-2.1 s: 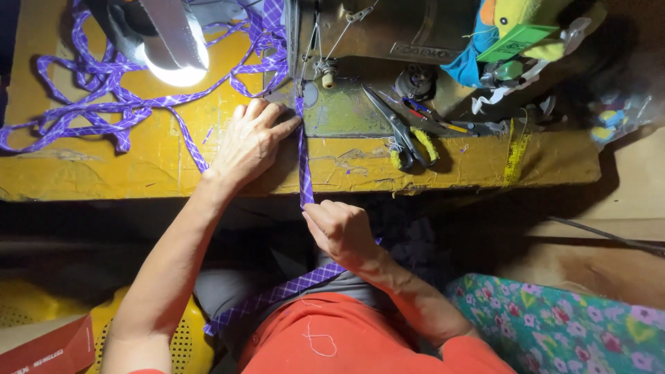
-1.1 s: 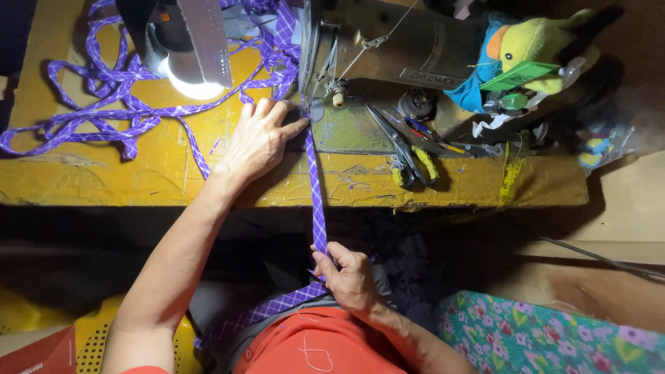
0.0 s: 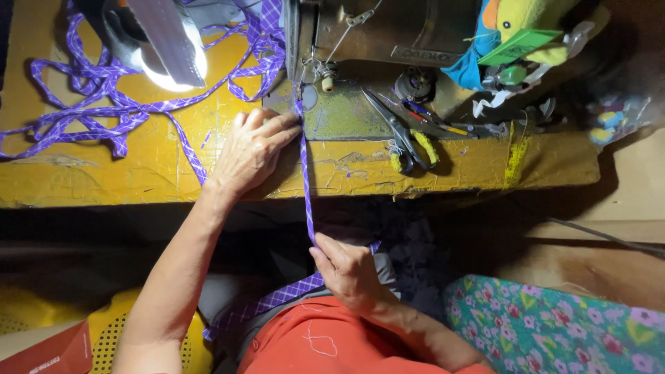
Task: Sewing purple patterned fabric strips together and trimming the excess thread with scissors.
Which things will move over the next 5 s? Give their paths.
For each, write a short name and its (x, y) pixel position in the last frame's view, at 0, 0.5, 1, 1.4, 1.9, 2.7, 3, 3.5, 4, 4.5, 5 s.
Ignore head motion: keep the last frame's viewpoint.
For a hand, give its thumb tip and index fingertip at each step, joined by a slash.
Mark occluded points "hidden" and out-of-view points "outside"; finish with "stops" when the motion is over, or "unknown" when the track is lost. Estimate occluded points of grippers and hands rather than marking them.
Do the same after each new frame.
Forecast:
left hand: (287, 136)/(302, 129) (283, 131)/(299, 120) (279, 121)/(298, 107) (279, 124)/(297, 119) (280, 123)/(295, 120) (282, 126)/(300, 123) (284, 127)/(300, 124) (285, 129)/(298, 116) (276, 122)/(294, 108) (282, 127)/(301, 120) (283, 129)/(299, 117)
right hand: (315, 251)/(317, 247) (311, 268)/(305, 269) (306, 253)/(309, 267) (302, 253)/(317, 263) (300, 261)/(314, 276) (325, 262)/(315, 241) (318, 263)/(316, 248) (306, 274)/(305, 282) (299, 257)/(293, 260) (301, 260)/(292, 267) (300, 269)/(292, 276)

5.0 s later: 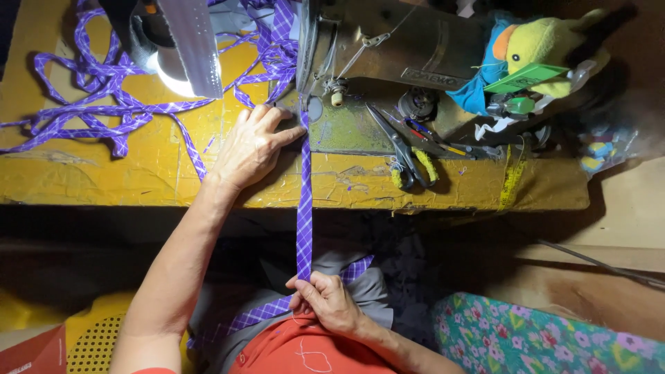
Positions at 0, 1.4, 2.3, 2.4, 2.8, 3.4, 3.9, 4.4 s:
purple plaid fabric strip: (306, 197) (306, 188) (316, 186) (314, 188) (310, 199) stops
right hand: (297, 282)/(288, 289) (316, 261)/(309, 243) (338, 256)/(328, 235) (328, 259)/(324, 239) (313, 281)/(307, 276) (305, 277)/(298, 280) (305, 266)/(309, 274) (307, 270)/(319, 283)

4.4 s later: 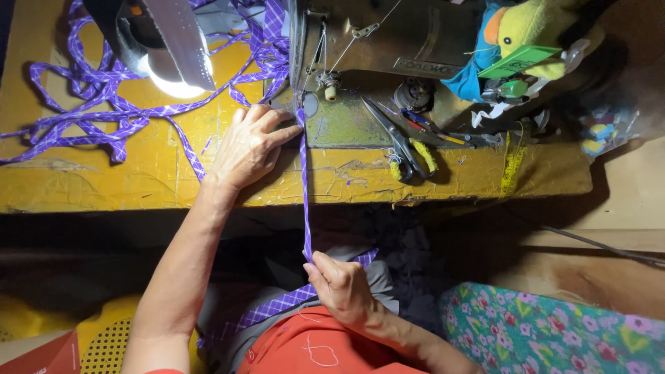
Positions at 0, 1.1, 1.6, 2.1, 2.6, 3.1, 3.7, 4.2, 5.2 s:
left hand: (278, 137)/(301, 127) (281, 142)/(294, 122) (276, 137)/(296, 127) (279, 138)/(300, 131) (289, 141)/(300, 132) (285, 142)/(299, 121) (276, 136)/(300, 126) (277, 139)/(297, 130) (278, 127)/(294, 108)
right hand: (308, 265)/(320, 277) (295, 261)/(294, 271) (312, 262)/(313, 246) (322, 260)/(316, 243) (307, 287)/(306, 295) (305, 273)/(309, 286) (317, 253)/(306, 233) (319, 254)/(307, 235) (304, 260)/(317, 276)

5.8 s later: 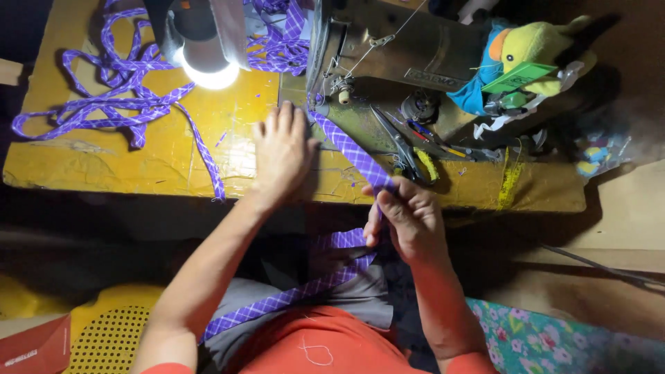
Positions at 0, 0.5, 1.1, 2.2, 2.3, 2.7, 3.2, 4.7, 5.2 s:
purple plaid fabric strip: (355, 155) (319, 186) (320, 189) (316, 195) (316, 194) (316, 186) (318, 186) (317, 177) (321, 179)
left hand: (315, 141)/(301, 114) (295, 167)/(295, 170) (302, 146)/(315, 135) (300, 139)/(316, 127) (297, 134)/(316, 124) (291, 122)/(315, 112) (298, 144)/(314, 136) (275, 89)/(289, 83) (211, 57)/(209, 34)
right hand: (379, 194)/(363, 195) (323, 262)/(328, 271) (336, 264)/(332, 250) (306, 269)/(310, 284) (305, 266)/(311, 281) (309, 252)/(305, 260) (317, 250)/(335, 268) (313, 237)/(331, 252) (331, 258)/(332, 268)

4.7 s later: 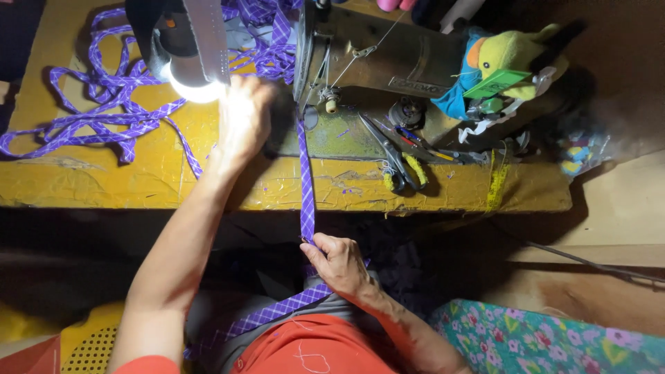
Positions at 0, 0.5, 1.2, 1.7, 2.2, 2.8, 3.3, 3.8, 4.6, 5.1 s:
purple plaid fabric strip: (306, 185) (311, 187) (324, 206) (330, 185) (304, 180) (305, 179) (303, 175) (305, 170) (304, 172) (300, 168)
left hand: (263, 100)/(276, 94) (198, 70)/(195, 49) (326, 249)/(330, 246) (307, 236)/(312, 228) (277, 157)/(289, 151) (285, 149)/(300, 148) (283, 137)/(298, 138) (279, 140)/(293, 139) (281, 140)/(300, 142) (284, 140)/(297, 137)
right hand: (304, 245)/(323, 259) (323, 265)/(325, 275) (338, 247)/(338, 236) (335, 201)/(333, 201) (308, 221)/(304, 222) (305, 224)/(303, 216) (305, 212)/(302, 206) (305, 191)/(303, 188) (307, 192)/(305, 187) (303, 180)/(299, 177)

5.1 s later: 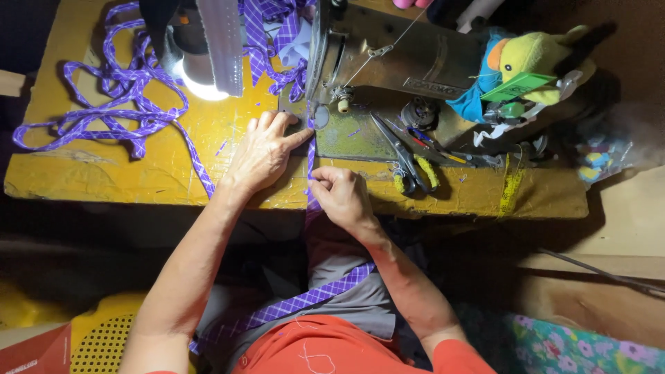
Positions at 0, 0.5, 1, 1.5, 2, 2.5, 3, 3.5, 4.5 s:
purple plaid fabric strip: (312, 168) (313, 169) (313, 172) (312, 168) (314, 168) (312, 161) (324, 161) (314, 157) (321, 176)
right hand: (315, 180)/(311, 177) (314, 173)/(314, 170) (315, 188)/(318, 185) (319, 191)/(316, 184) (318, 189)/(318, 184) (314, 172)/(315, 168) (321, 165)/(322, 158) (319, 180)/(315, 173) (319, 193)/(319, 190)

